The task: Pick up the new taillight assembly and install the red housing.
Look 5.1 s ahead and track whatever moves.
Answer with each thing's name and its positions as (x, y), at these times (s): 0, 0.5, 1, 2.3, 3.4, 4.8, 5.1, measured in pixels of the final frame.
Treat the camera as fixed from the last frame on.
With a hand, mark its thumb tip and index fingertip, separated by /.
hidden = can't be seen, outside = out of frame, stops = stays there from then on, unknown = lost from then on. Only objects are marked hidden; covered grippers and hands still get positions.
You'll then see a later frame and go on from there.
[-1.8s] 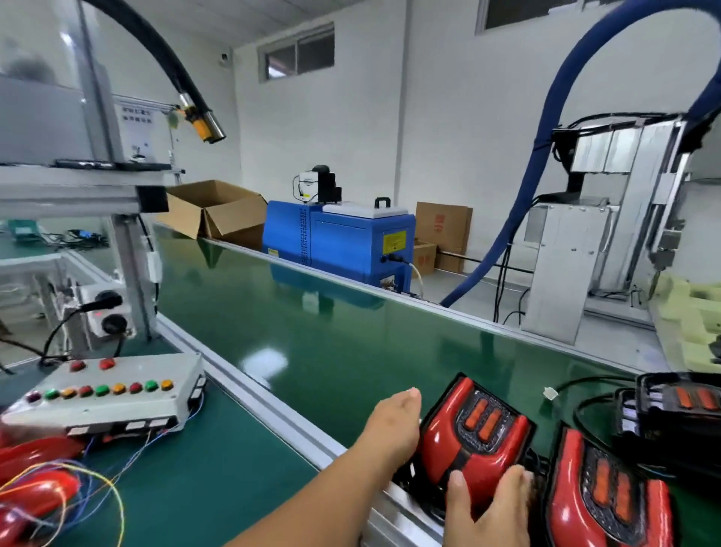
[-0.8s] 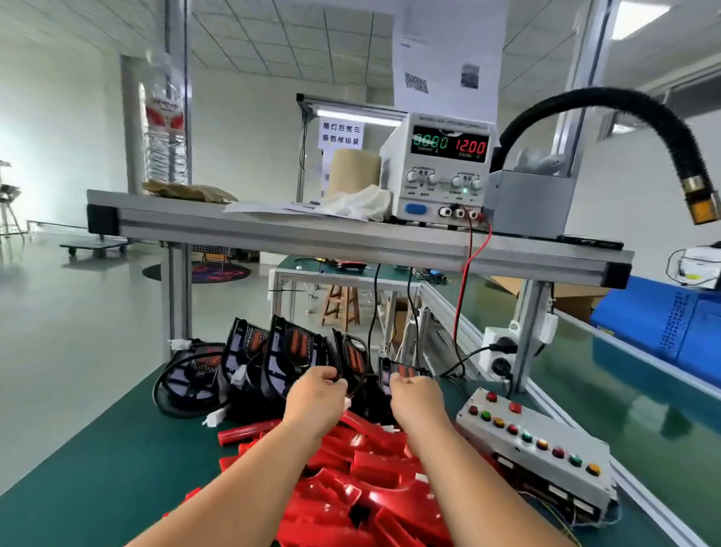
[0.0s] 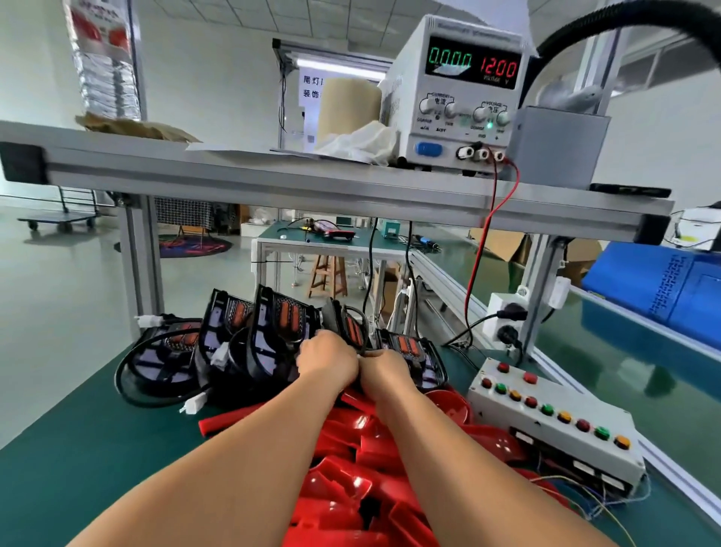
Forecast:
taillight assembly with orange reflectors: (347, 332) (339, 324) (388, 357) (368, 337) (332, 351) outside outside
black taillight assembly: (282, 333) (282, 333) (318, 355) (268, 352) (237, 383) (333, 415) (333, 415)
curved red housing piece: hidden hidden hidden hidden hidden (317, 453) (361, 472)
left hand: (338, 350)/(326, 350) (324, 347)/(332, 348) (284, 336)/(291, 341) (249, 317)/(232, 319) (199, 299)/(279, 338) (276, 471)/(281, 452) (301, 474)/(331, 461)
right hand: (351, 362)/(346, 373) (341, 349)/(350, 362) (406, 349)/(402, 348) (391, 345)/(370, 359) (393, 346)/(371, 356) outside (398, 546)/outside

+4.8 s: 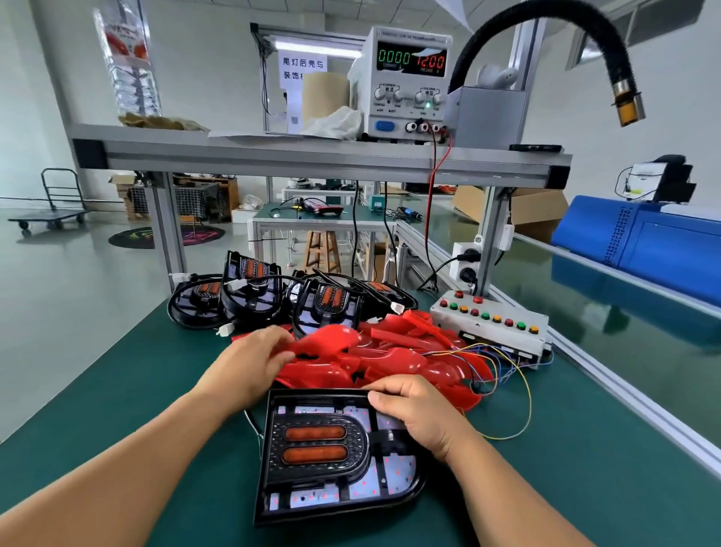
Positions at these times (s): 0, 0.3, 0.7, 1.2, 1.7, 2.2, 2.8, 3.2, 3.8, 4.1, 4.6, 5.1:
taillight assembly with orange reflectors: (338, 453) (333, 427) (333, 430) (335, 433) (334, 434) (330, 420) (327, 401) (331, 404) (331, 404) (328, 397) (334, 397) (335, 398)
curved red housing piece: (319, 341) (345, 329) (333, 371) (360, 385) (357, 389) (338, 379) (336, 363) (338, 366) (337, 364) stops
curved red housing piece: (197, 407) (197, 407) (197, 407) (197, 407) (197, 407) (197, 407) (197, 407) (197, 407) (197, 407) (197, 407) (197, 407) (193, 431)
left hand: (292, 351)/(294, 342) (309, 335)/(326, 321) (299, 358)/(317, 347) (333, 375)/(344, 363) (339, 383)/(345, 375) (294, 361)/(312, 345) (285, 347)/(293, 326) (293, 348)/(309, 348) (289, 347)/(306, 352) (287, 344)/(304, 344) (286, 348)/(307, 344) (227, 399)/(184, 383)
right hand: (362, 396)/(355, 396) (371, 376)/(365, 377) (389, 358)/(368, 366) (382, 361)/(365, 371) (371, 369)/(361, 377) (366, 375)/(361, 362) (371, 363)/(361, 362) (374, 364)/(365, 361) (373, 363)/(367, 358) (369, 365)/(357, 363) (374, 369)/(367, 360) (373, 366)/(365, 362)

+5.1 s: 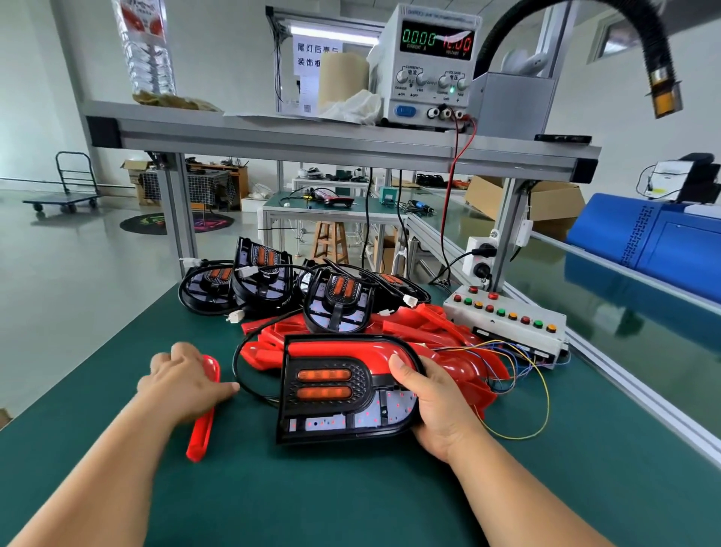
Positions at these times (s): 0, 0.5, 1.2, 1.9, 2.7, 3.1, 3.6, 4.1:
taillight assembly with orange reflectors: (347, 389) (348, 389) (345, 379) (318, 359) (312, 354) (309, 351) (304, 340) (315, 349)
curved red housing piece: (353, 351) (352, 350) (351, 338) (322, 324) (315, 318) (313, 314) (308, 305) (320, 317)
curved red housing piece: (204, 417) (206, 372) (181, 385) stops
curved red housing piece: hidden hidden hidden (431, 399) (431, 399) (426, 392) (386, 342) (328, 376)
white test connector with colored wires: (490, 353) (490, 353) (490, 353) (481, 353) (479, 354) (476, 344) stops
left hand: (236, 386)/(194, 368) (216, 343)/(239, 337) (303, 326)/(322, 333) (266, 325)/(285, 333) (256, 327)/(291, 337) (253, 323)/(285, 331) (250, 309)/(272, 312) (261, 313)/(280, 315)
right hand: (387, 359)/(378, 355) (387, 360)/(376, 356) (388, 349)/(385, 338) (458, 384)/(459, 387) (464, 369)/(468, 370) (456, 406)/(461, 409) (431, 310)/(422, 320) (368, 330)/(367, 350)

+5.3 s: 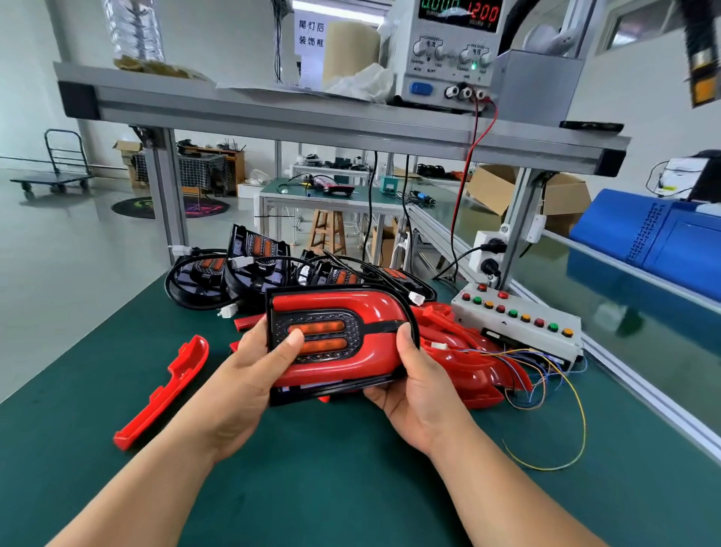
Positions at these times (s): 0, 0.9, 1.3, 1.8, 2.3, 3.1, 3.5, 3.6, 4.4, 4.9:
taillight assembly with orange reflectors: (339, 342) (346, 331) (348, 329) (352, 328) (354, 329) (353, 360) (353, 418) (358, 423) (356, 417) (357, 423)
curved red housing piece: (344, 302) (354, 295) (357, 292) (360, 292) (362, 292) (363, 320) (361, 372) (368, 378) stops
curved red housing piece: (347, 367) (352, 365) (352, 365) (356, 365) (358, 363) (357, 393) (361, 452) (365, 460) (363, 451) (365, 457)
black power cable with white plug: hidden hidden hidden hidden hidden hidden hidden hidden (243, 400) (233, 355)
left hand: (304, 330)/(325, 315) (312, 355)/(308, 306) (329, 356)/(321, 319) (333, 356)/(319, 317) (302, 357)/(318, 329) (276, 367)/(304, 358) (284, 426)/(287, 438) (287, 426)/(293, 436) (297, 302)/(301, 301) (254, 259)/(264, 274)
right hand: (395, 323)/(364, 328) (388, 331)/(366, 323) (386, 339)/(364, 327) (379, 341)/(373, 324) (394, 335)/(373, 332) (417, 344)/(393, 391) (418, 364)/(411, 444) (425, 356)/(418, 431) (412, 365)/(414, 396) (411, 361)/(411, 397)

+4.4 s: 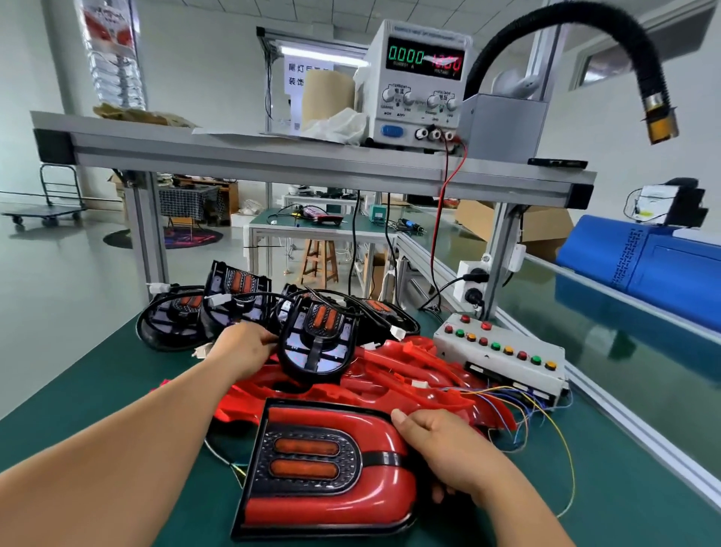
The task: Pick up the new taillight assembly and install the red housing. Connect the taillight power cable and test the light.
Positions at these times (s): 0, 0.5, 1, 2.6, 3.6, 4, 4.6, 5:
black power cable with white plug: (214, 449) (205, 399) (227, 323) hidden (119, 414) (136, 390) (132, 372) (132, 374)
white test connector with colored wires: (490, 397) (490, 397) (490, 397) (490, 397) (365, 355) (365, 367) stops
left hand: (274, 340)/(280, 338) (229, 298)/(238, 312) (254, 220)/(263, 232) unknown
right hand: (389, 407)/(393, 440) (388, 404)/(389, 441) (382, 406)/(378, 435) unknown

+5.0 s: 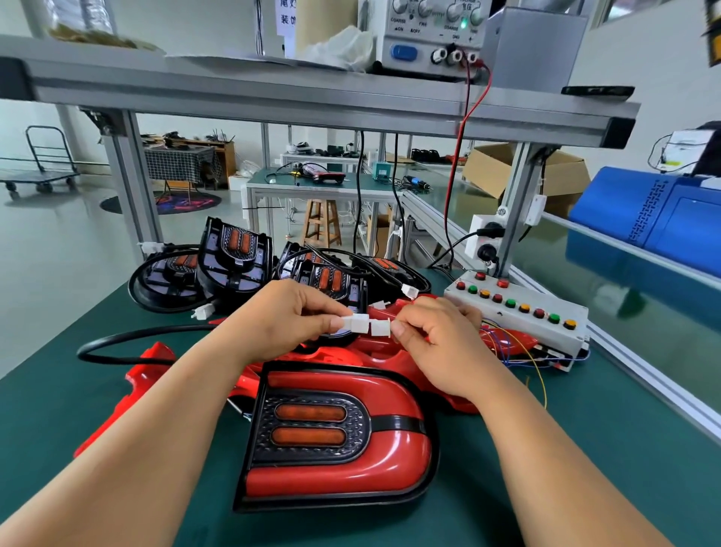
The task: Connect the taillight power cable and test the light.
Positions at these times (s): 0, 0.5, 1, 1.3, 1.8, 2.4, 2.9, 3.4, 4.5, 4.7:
taillight assembly with orange reflectors: (337, 435) (337, 435) (337, 435) (337, 435) (337, 435) (337, 435) (345, 411) (341, 394) (336, 387) (338, 387)
curved red housing piece: (347, 386) (347, 386) (347, 386) (347, 386) (347, 386) (347, 386) (358, 364) (351, 351) (348, 345) (348, 343)
curved red housing piece: (345, 474) (345, 474) (345, 474) (345, 474) (345, 474) (345, 474) (352, 451) (351, 431) (348, 420) (348, 420)
black power cable with white plug: (124, 336) (126, 348) (126, 346) (129, 336) (135, 331) (241, 269) stops
white test connector with colored wires: (381, 328) (381, 324) (383, 324) (382, 326) (379, 332) (378, 335) (414, 317) (422, 319) stops
left hand: (344, 322)/(356, 312) (347, 320)/(359, 310) (349, 318)/(364, 309) (357, 321)/(372, 316) (354, 331)/(372, 321) (288, 339)/(301, 350) (296, 317)/(288, 352) (275, 324)/(306, 320) (268, 324)/(289, 336) (266, 324)/(277, 355)
right hand: (392, 320)/(394, 338) (393, 317)/(398, 341) (394, 317)/(398, 342) (391, 318)/(394, 338) (387, 324)/(393, 341) (386, 330)/(386, 344) (401, 320)/(425, 324) (427, 292)/(455, 289) (436, 289)/(466, 293) (438, 288)/(466, 297)

